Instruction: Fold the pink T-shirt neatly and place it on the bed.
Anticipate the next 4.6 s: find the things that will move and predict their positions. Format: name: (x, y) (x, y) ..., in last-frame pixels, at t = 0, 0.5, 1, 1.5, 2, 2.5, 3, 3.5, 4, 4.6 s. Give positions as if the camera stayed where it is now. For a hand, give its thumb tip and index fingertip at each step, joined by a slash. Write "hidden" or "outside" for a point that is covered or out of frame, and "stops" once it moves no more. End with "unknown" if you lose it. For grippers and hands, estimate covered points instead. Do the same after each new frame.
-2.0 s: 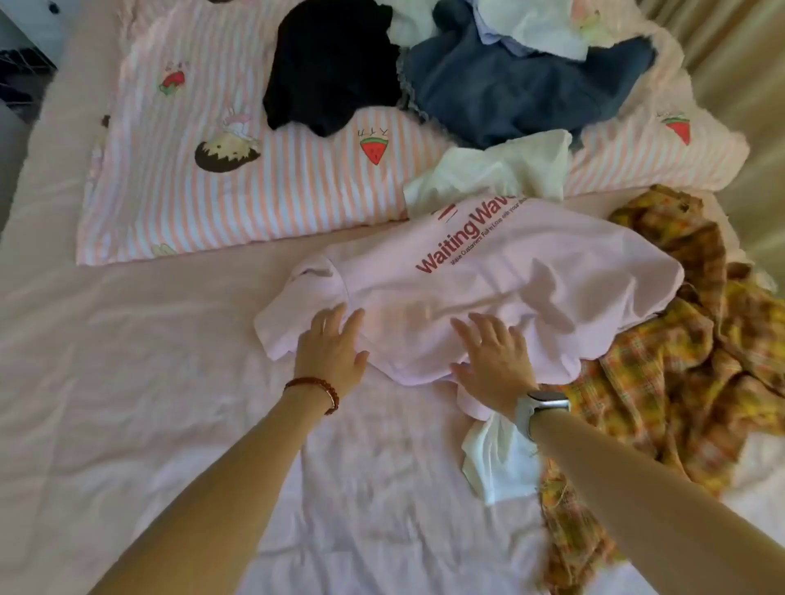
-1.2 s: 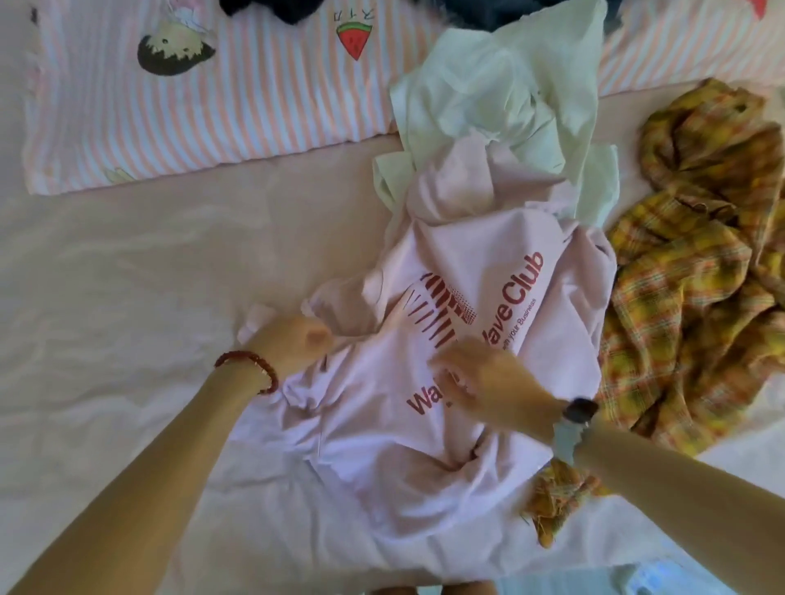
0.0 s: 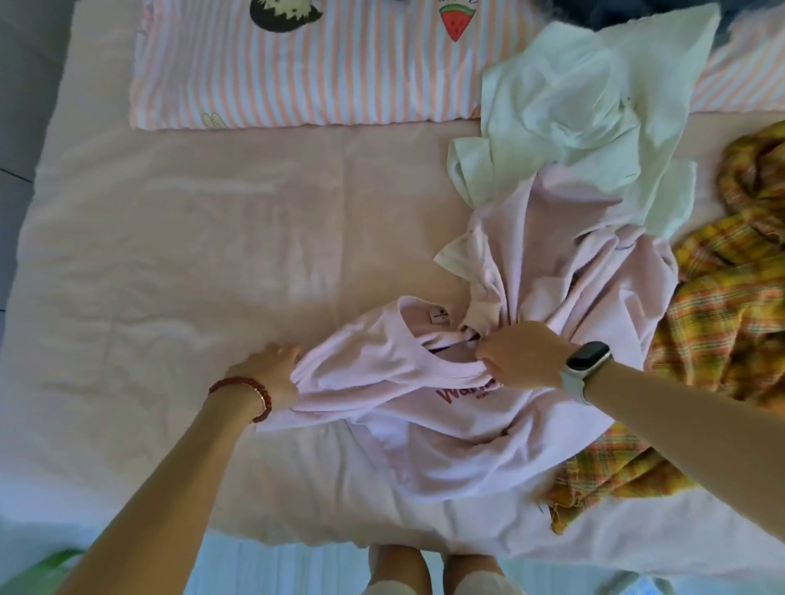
pink T-shirt: (491, 368) (477, 364) (435, 448) hidden hidden (126, 429) (276, 360) (296, 360) (303, 367) (300, 357)
left hand: (294, 381)/(297, 354) (362, 308)/(354, 325) (221, 282)/(209, 329) unknown
right hand: (482, 354)/(474, 354) (503, 307)/(480, 286) (563, 339)/(567, 319) unknown

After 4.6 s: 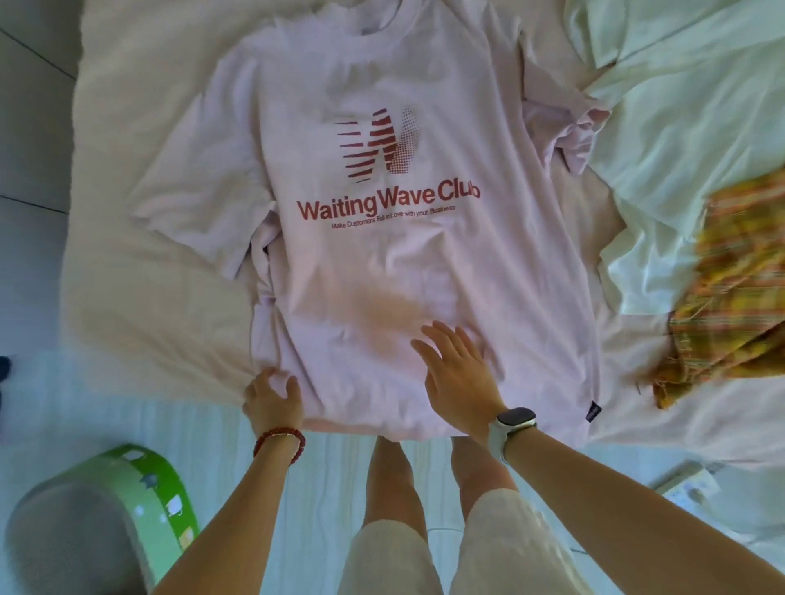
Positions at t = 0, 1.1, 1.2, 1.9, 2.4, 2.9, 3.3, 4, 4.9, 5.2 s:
pink T-shirt: (392, 233) (357, 252) (361, 253) (354, 262) (362, 267) (361, 247) (357, 240) (304, 206) (276, 193) (282, 184)
left hand: (289, 379)/(268, 372) (255, 433)/(238, 448) (256, 451)/(237, 468) (246, 495)/(245, 490) (244, 505)/(250, 500) (209, 393)/(215, 385) (201, 230)/(208, 250) (117, 176)/(113, 183) (115, 185)/(104, 187) (74, 165)/(81, 171)
right hand: (437, 379)/(423, 347) (354, 402)/(337, 365) (354, 405)/(337, 367) (323, 447)/(296, 423) (328, 456)/(301, 430) (302, 366)/(286, 339) (279, 248)/(269, 213) (251, 161)/(247, 150) (122, 75)/(107, 45) (190, 135)/(173, 122)

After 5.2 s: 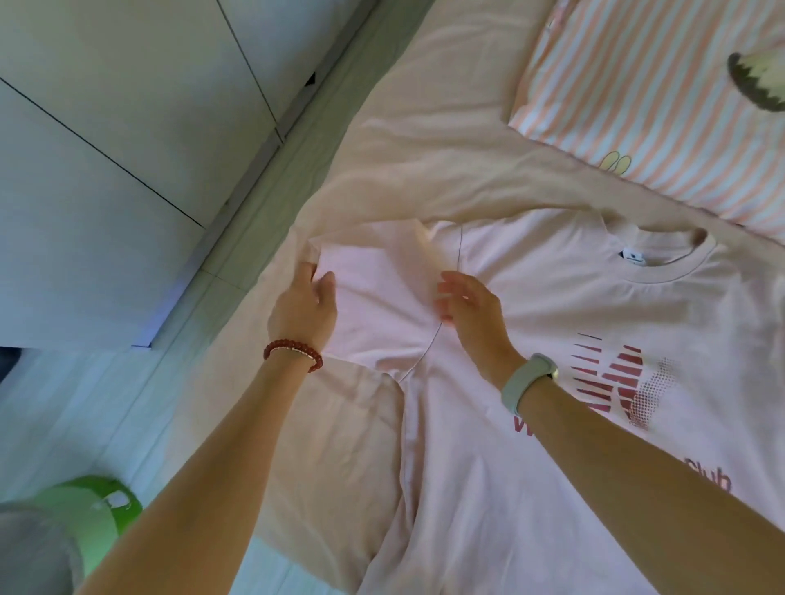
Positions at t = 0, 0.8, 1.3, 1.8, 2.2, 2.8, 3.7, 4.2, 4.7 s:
pink T-shirt: (577, 429) (631, 484) (632, 482) (636, 474) (627, 450) (642, 457) (687, 448) (715, 459) (612, 458)
left hand: (322, 274)/(317, 274) (483, 391)/(482, 328) (516, 387)/(518, 337) (490, 274)/(492, 237) (521, 231)/(511, 232) (690, 398)/(707, 347) (780, 461)/outside (780, 434)/(780, 389) (685, 332)/(670, 355)
right hand: (452, 294)/(438, 272) (635, 343)/(618, 329) (602, 402)/(603, 395) (654, 338)/(646, 313) (645, 309)/(636, 314) outside outside outside outside/(771, 449)

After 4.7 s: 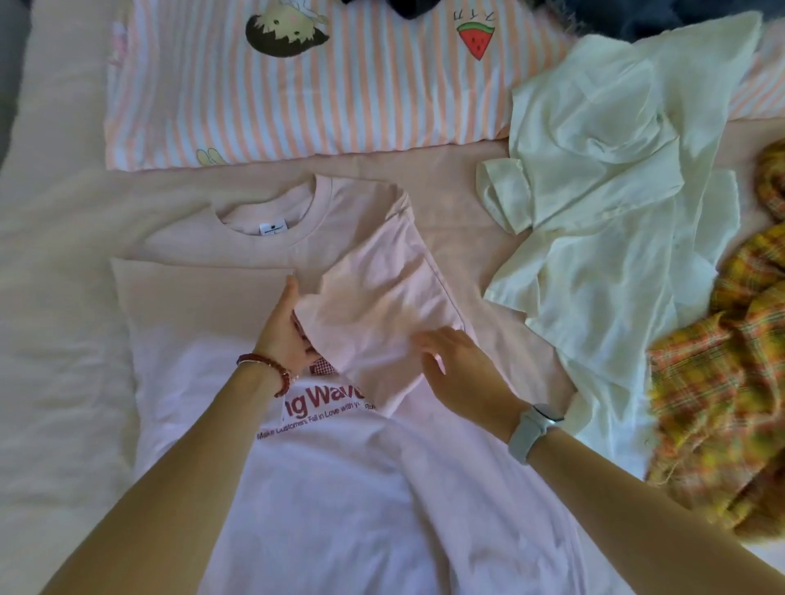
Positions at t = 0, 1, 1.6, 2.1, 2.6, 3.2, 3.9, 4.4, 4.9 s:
pink T-shirt: (331, 405) (336, 415) (339, 415) (327, 407) (321, 390) (316, 388) (315, 441) (350, 505) (343, 508)
left hand: (297, 278)/(329, 294) (316, 335)/(318, 329) (297, 313)/(313, 332) (266, 307)/(253, 299) (347, 321)/(327, 272) (202, 248)/(177, 215) (164, 337)/(167, 333) (167, 591)/(205, 560) (178, 464)/(172, 434)
right hand: (427, 348)/(410, 331) (420, 355)/(406, 363) (461, 382)/(453, 394) (399, 373)/(395, 352) (408, 214)/(393, 201) (366, 198)/(365, 168) (383, 263)/(392, 260) (482, 469)/(454, 465) (460, 375)/(456, 356)

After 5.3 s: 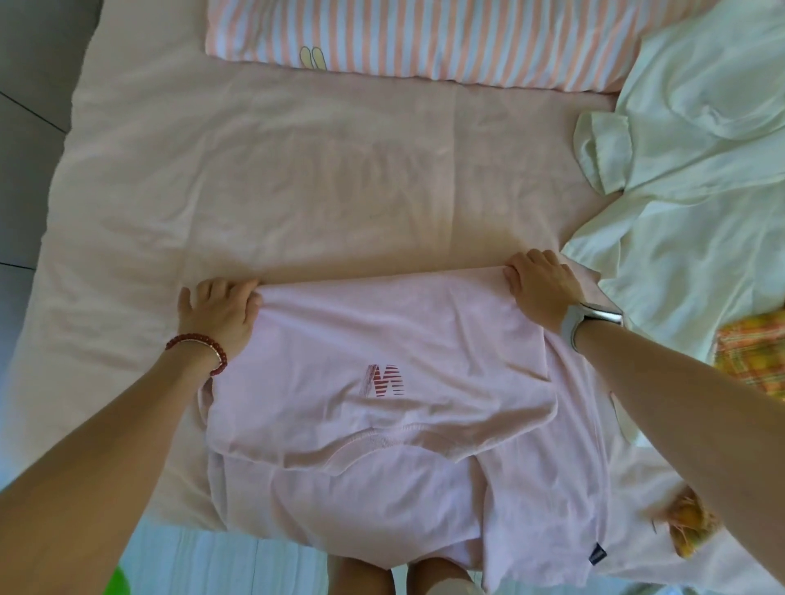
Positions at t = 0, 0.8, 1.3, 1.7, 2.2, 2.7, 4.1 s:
pink T-shirt: (399, 411) (395, 376) (392, 316) (399, 352) (395, 358) (390, 353) (374, 351)
left hand: (250, 295)/(249, 282) (221, 223)/(215, 208) (163, 203)/(162, 182) (188, 443)/(229, 405) (224, 389)/(204, 367) (205, 350)/(212, 354) (447, 427)/(448, 371)
right hand: (508, 264)/(512, 265) (535, 205)/(531, 194) (622, 208)/(607, 177) (559, 428)/(544, 415) (499, 431)/(489, 401) (428, 400)/(425, 360) (543, 360)/(563, 354)

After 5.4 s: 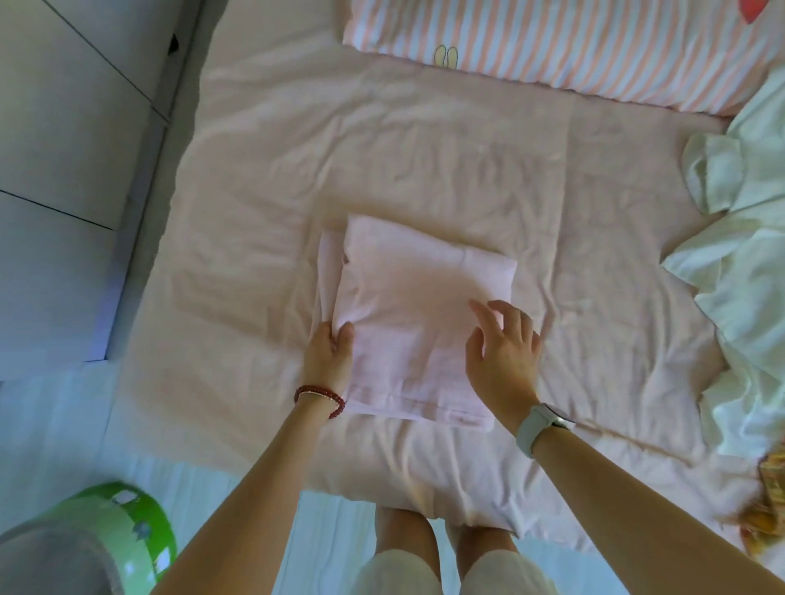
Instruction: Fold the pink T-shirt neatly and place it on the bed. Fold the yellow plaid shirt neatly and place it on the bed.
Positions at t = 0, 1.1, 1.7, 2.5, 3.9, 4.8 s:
pink T-shirt: (417, 321) (403, 332) (407, 313) (441, 175) hidden hidden
yellow plaid shirt: (768, 503) (768, 503) (768, 503) (768, 503) (768, 503) outside
left hand: (348, 321)/(341, 345) (352, 287)/(327, 253) (352, 283)/(339, 259) (401, 237)/(405, 202) outside outside
right hand: (480, 332)/(475, 302) (461, 322)/(467, 284) (475, 322)/(494, 302) (493, 271)/(491, 226) outside outside

